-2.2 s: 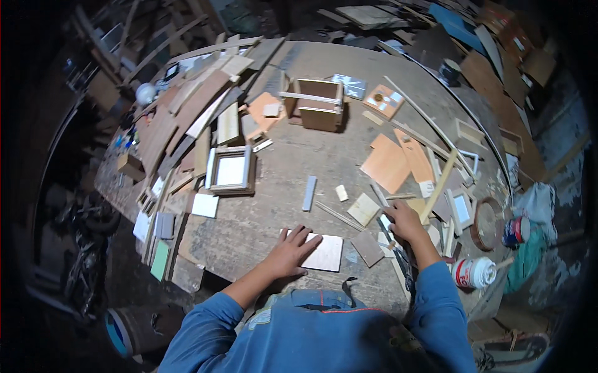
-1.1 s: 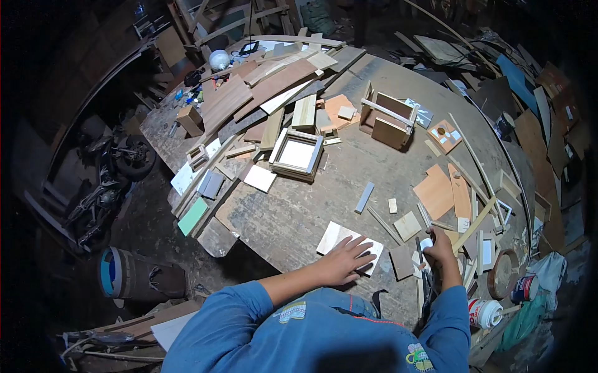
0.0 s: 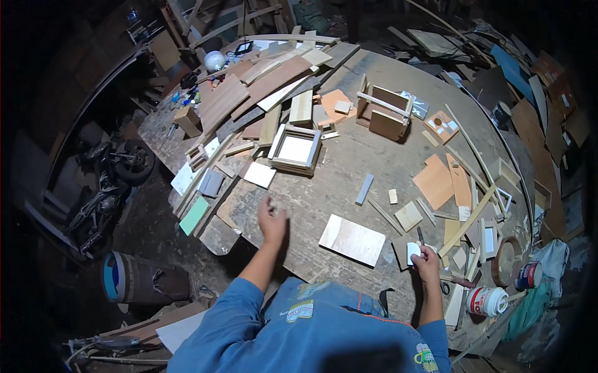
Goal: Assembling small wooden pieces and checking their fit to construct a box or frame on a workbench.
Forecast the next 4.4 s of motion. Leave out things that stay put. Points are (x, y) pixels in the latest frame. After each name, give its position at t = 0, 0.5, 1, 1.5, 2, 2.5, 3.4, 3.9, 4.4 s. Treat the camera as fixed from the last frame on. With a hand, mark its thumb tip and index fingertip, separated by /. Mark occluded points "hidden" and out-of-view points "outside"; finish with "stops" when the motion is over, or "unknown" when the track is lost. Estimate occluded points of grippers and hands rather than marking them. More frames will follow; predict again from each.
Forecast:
white semicircular piece: (413, 253) (410, 244) (406, 234) stops
small white rectangular panel: (260, 174) (260, 174) (260, 174) (255, 175) (255, 185) (260, 189) (264, 181) (263, 181) (260, 177)
small brown sandpaper piece: (245, 169) (245, 169) hidden hidden hidden (254, 186) (248, 182) (255, 178) (253, 172)
left hand: (284, 210)/(269, 198) (237, 181)/(227, 173) (243, 190)/(239, 178) (250, 195)/(243, 181) (255, 207)/(250, 193) (259, 207)/(253, 192) (246, 184)/(253, 181) (255, 185)/(261, 181) (252, 178)/(254, 172)
right hand: (411, 256)/(414, 251) (419, 252)/(428, 238) (299, 207)/(300, 195) (276, 194)/(275, 190) (280, 199)/(282, 194) (276, 203)/(278, 204) (287, 195)/(291, 200) (284, 195)/(289, 201) (276, 188)/(278, 195)

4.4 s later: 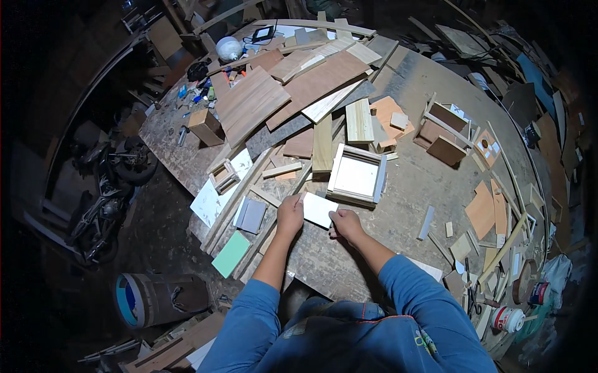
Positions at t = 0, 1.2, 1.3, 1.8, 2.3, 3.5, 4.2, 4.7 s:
large pale plywood board: (424, 270) (424, 270) (424, 270) (424, 270) (424, 270) (424, 270) (407, 280) (409, 282)
small white rectangular panel: (320, 210) (309, 204) (310, 204) (308, 204) (309, 203) (315, 206) stops
left hand: (299, 202)/(300, 194) (290, 210)/(287, 202) (289, 208)/(286, 201) (285, 205)/(286, 199) (311, 242)/(311, 230) (381, 279)/(384, 280) (388, 288)/(390, 286) (397, 278)/(398, 275)
right hand: (328, 214)/(331, 223) (318, 215)/(329, 222) (317, 213)/(328, 221) (314, 213)/(323, 226) (316, 212)/(323, 223) (438, 298)/(440, 291) (418, 277)/(420, 271) (447, 274)/(454, 263)

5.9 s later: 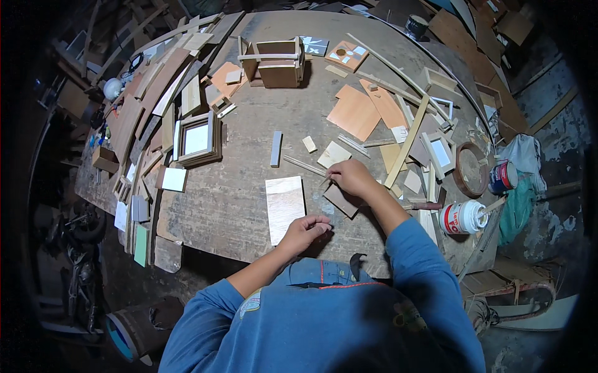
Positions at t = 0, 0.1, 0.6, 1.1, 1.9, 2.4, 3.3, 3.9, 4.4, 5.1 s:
large pale plywood board: (286, 209) (286, 209) (286, 209) (286, 209) (286, 209) (286, 209) (289, 212) (290, 215) (296, 193) (324, 193)
white semicircular piece: hidden hidden hidden (342, 173) (355, 170) stops
small gray-brown wooden assembly: (342, 200) (342, 200) (342, 200) (342, 200) (341, 195) (349, 196) (345, 158) (311, 117) stops
left hand: (326, 226)/(330, 221) (325, 227)/(329, 222) (324, 226)/(329, 222) (327, 212)/(331, 209) (330, 214)/(338, 218) (320, 221)/(326, 218) (272, 207)/(270, 195) (276, 213)/(275, 205) (276, 206)/(279, 198) (294, 204)/(300, 196)
right hand: (335, 178)/(330, 174) (334, 178)/(331, 175) (343, 180)/(335, 181) (351, 175)/(347, 170) (342, 215)/(349, 183) (351, 200)/(349, 185) (360, 152)/(342, 156) (314, 130)/(322, 105) (335, 160)/(317, 161) (349, 200)/(347, 174)

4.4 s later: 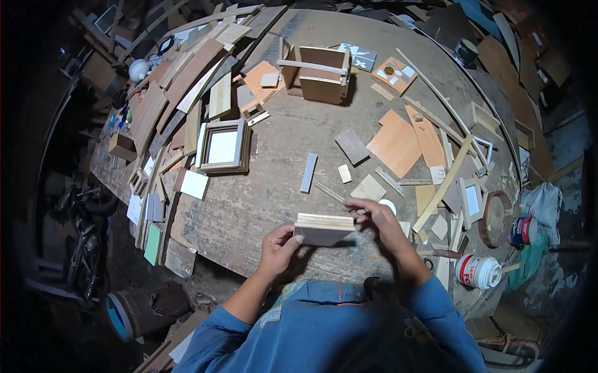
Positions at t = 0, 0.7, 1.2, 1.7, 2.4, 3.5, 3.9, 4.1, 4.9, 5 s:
large pale plywood board: (324, 230) (354, 238) (322, 214) (321, 204) (322, 211) (326, 230) (321, 229) stops
left hand: (301, 238)/(305, 230) (321, 244)/(329, 238) (306, 211)/(316, 210) (305, 206)/(308, 200) (312, 212)/(316, 203) (318, 229)/(323, 224) (313, 230)/(317, 226) (309, 228)/(312, 219) (308, 229)/(312, 223) (307, 230)/(312, 225)
right hand: (373, 208)/(351, 200) (378, 251)/(381, 222) (367, 221)/(350, 221) (350, 233)/(348, 224) (368, 221)/(367, 210) (405, 224)/(410, 228) (416, 220)/(423, 211) (416, 217)/(427, 201) (396, 232)/(395, 232) (390, 242)/(393, 244)

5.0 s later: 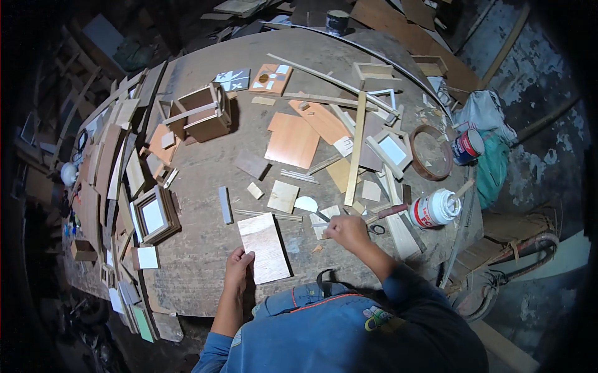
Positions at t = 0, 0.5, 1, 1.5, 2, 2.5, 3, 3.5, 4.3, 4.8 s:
large pale plywood board: (264, 248) (260, 248) (263, 246) (261, 248) (248, 247) (231, 256) (234, 254) (241, 252) stops
narrow pale grained wood board: (402, 235) (402, 235) (403, 231) (403, 231) (300, 252) (273, 255) (264, 256) (227, 249) (218, 256) (209, 258)
left hand: (253, 254)/(255, 248) (248, 254)/(251, 246) (250, 251)/(253, 244) (248, 254)/(251, 246) (238, 253)/(239, 244) (221, 264)/(223, 255) (226, 265)/(230, 260) (233, 262)/(237, 258) (242, 260)/(243, 260) (241, 259)/(243, 260)
right hand: (329, 229)/(334, 229) (395, 248)/(404, 237) (400, 248)/(410, 233) (411, 236)/(407, 232) (316, 256)/(312, 242) (300, 244)/(300, 233) (290, 265)/(295, 240) (264, 248)/(268, 239) (263, 243)/(265, 239) (259, 250)/(262, 239)

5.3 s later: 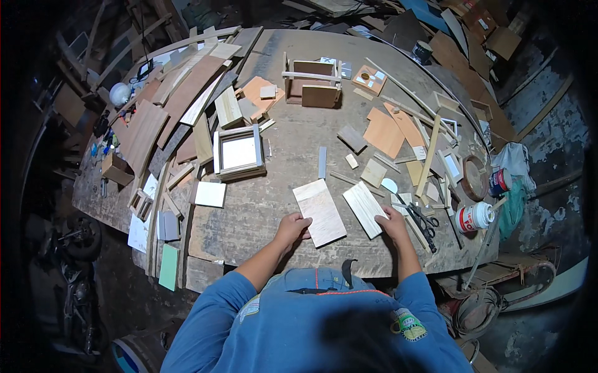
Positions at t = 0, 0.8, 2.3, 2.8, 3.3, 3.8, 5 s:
large pale plywood board: (320, 213) (320, 215) (333, 220) (349, 195) (353, 206) (354, 212) (336, 181)
narrow pale grained wood board: (366, 209) (404, 224) stops
left hand: (312, 219)/(312, 220) (309, 221)/(313, 217) (320, 217)/(320, 215) (323, 211)/(327, 203) (333, 213)/(335, 207) (341, 215)/(344, 208) (314, 184)/(316, 181)
right hand: (376, 218)/(378, 208) (406, 233)/(407, 228) (354, 210)/(353, 209) (375, 198)/(375, 188) (376, 200)/(373, 185) (366, 203)/(357, 188) (364, 189)/(360, 179)

